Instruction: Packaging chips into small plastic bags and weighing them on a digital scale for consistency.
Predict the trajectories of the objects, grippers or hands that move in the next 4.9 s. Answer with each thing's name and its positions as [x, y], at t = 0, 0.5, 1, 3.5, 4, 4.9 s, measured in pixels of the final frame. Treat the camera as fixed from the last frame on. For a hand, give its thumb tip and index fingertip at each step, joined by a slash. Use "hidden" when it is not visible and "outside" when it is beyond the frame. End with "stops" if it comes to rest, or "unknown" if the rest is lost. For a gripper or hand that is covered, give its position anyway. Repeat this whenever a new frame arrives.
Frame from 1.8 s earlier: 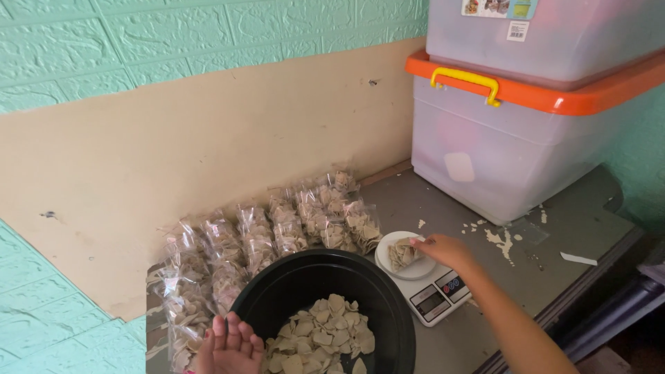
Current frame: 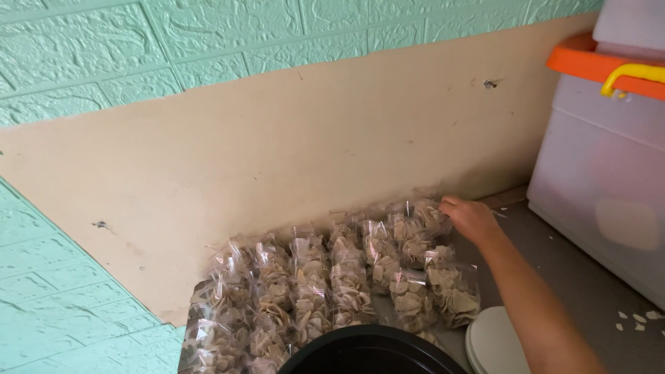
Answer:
small clear plastic bag: hidden hidden hidden outside [308, 362] outside
right hand: [450, 211]/[442, 212] [462, 207]/[452, 196] [442, 259]/[418, 248] outside [357, 287]/[319, 306] [369, 301]/[340, 315]

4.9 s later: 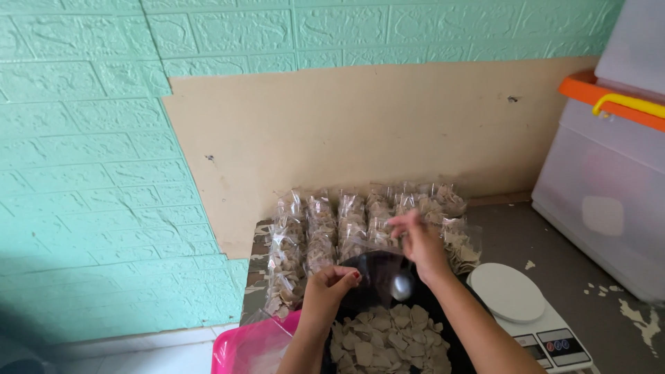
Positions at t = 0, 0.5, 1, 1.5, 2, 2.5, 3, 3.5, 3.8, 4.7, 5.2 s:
small clear plastic bag: [374, 272] [357, 269] [371, 275] [371, 276] [371, 281] [360, 281] [367, 287] [356, 269] [351, 265] stops
metal spoon: [403, 268] [419, 225] [408, 226] [412, 229] [403, 238] [385, 241] [380, 261] [367, 237] [373, 253] [437, 229] [399, 281]
left hand: [356, 274]/[358, 275] [356, 276]/[347, 275] [355, 273]/[362, 272] [362, 283]/[359, 280] [358, 282]/[363, 276] [351, 271]/[354, 270] [353, 272]/[359, 270] [329, 262]/[339, 253] [321, 262]/[344, 259] [321, 258]/[342, 261] [320, 259]/[336, 264]
right hand: [413, 213]/[390, 225] [483, 206]/[446, 211] [451, 200]/[438, 208] [452, 201]/[441, 207] [448, 206]/[426, 203] [425, 210]/[405, 216] [406, 219]/[390, 228] [401, 222]/[394, 222] [401, 228]/[391, 231] [480, 209]/[469, 205] [393, 250]/[388, 253]

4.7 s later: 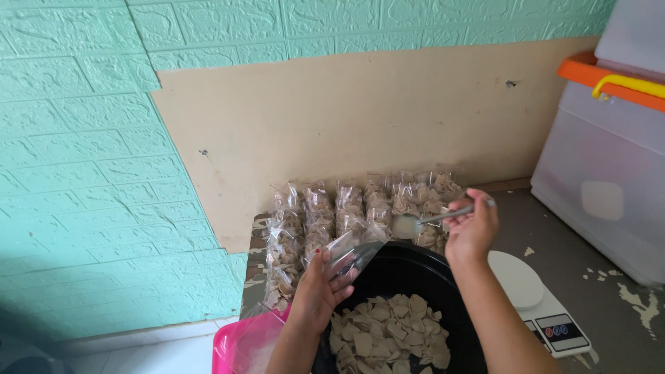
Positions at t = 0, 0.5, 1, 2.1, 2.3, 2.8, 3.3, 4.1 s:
metal spoon: [434, 218] [397, 271] [365, 291] [367, 284] [369, 283] [407, 256] [390, 202] [410, 278]
left hand: [318, 251]/[339, 253] [317, 252]/[334, 257] [318, 253]/[338, 253] [315, 254]/[334, 255] [313, 252]/[328, 255] [311, 251]/[330, 255] [316, 256]/[343, 251] [311, 263]/[331, 261]
right hand: [478, 197]/[467, 193] [390, 241]/[385, 244] [368, 260]/[364, 270] [371, 258]/[366, 266] [374, 253]/[370, 262] [418, 222]/[412, 228] [402, 164]/[396, 170] [414, 245]/[408, 247]

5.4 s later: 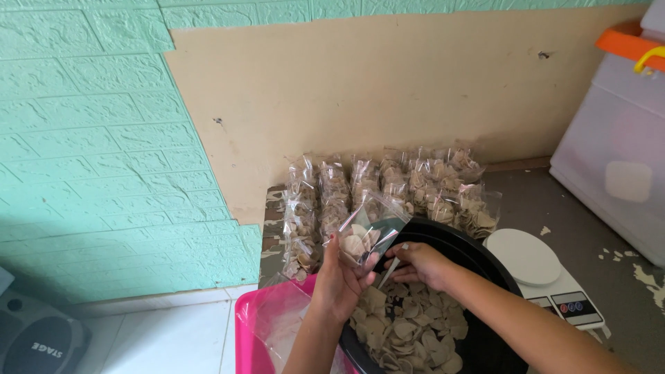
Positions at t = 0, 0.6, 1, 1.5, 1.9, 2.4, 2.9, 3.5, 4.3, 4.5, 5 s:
small clear plastic bag: [366, 232] [364, 229] [362, 231] [350, 230] [336, 227] [337, 235] [338, 237] [341, 238] [348, 241] [337, 235] [339, 243]
metal spoon: [387, 276] [427, 245] [431, 172] [419, 165] [423, 238] [391, 272] [385, 272] [424, 234] [384, 191] [416, 165] [400, 257]
left hand: [334, 235]/[354, 231] [329, 237]/[350, 228] [330, 236]/[351, 228] [318, 236]/[347, 227] [324, 244]/[334, 230] [324, 240]/[335, 232] [326, 242]/[330, 226] [330, 242]/[337, 249] [340, 243]/[348, 235] [321, 246]/[335, 228] [332, 247]/[337, 246]
right hand: [396, 249]/[388, 254] [441, 215]/[430, 221] [455, 139]/[444, 144] [455, 121]/[443, 125] [427, 210]/[419, 211] [401, 245]/[393, 247] [398, 242]/[389, 248] [446, 205]/[433, 208] [405, 155]/[394, 156] [457, 126]/[445, 129] [406, 228]/[400, 232]

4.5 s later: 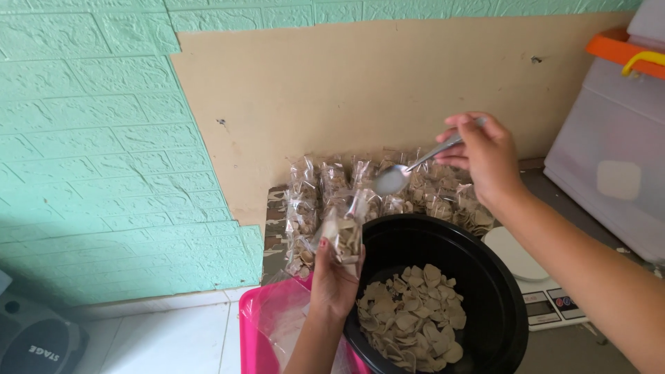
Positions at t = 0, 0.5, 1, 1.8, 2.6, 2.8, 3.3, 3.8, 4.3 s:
small clear plastic bag: [343, 231] [344, 239] [339, 235] [343, 239] [345, 236] [343, 237] [343, 234] [350, 238] [354, 241]
metal spoon: [419, 162] [403, 253] [396, 278] [399, 252] [393, 270] [390, 268] [409, 245] [423, 175] [379, 186]
left hand: [327, 241]/[340, 225] [337, 243]/[342, 242] [334, 244]/[340, 242] [336, 245]/[341, 243] [334, 245]/[340, 240] [330, 245]/[339, 241] [327, 238]/[344, 233] [334, 238]/[346, 235] [330, 236]/[350, 222]
right hand: [458, 124]/[446, 127] [408, 225]/[402, 229] [398, 249]/[393, 259] [410, 225]/[403, 229] [400, 245]/[393, 252] [402, 242]/[394, 248] [426, 218]/[415, 223] [449, 144]/[437, 150] [395, 147]/[383, 150]

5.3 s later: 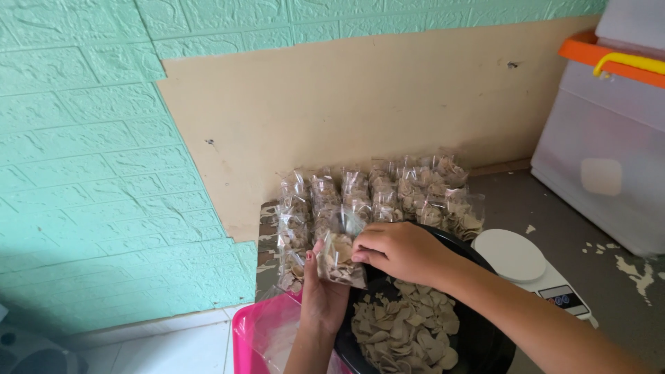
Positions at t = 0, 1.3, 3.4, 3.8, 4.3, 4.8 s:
small clear plastic bag: [341, 252] [511, 250] [508, 184] [462, 176] stops
left hand: [312, 252]/[333, 239] [321, 262]/[328, 255] unknown
right hand: [358, 257]/[361, 258] [529, 248]/[532, 252] [522, 183]/[522, 183] [479, 177]/[477, 176] [491, 168]/[484, 162] [404, 201]/[393, 193]

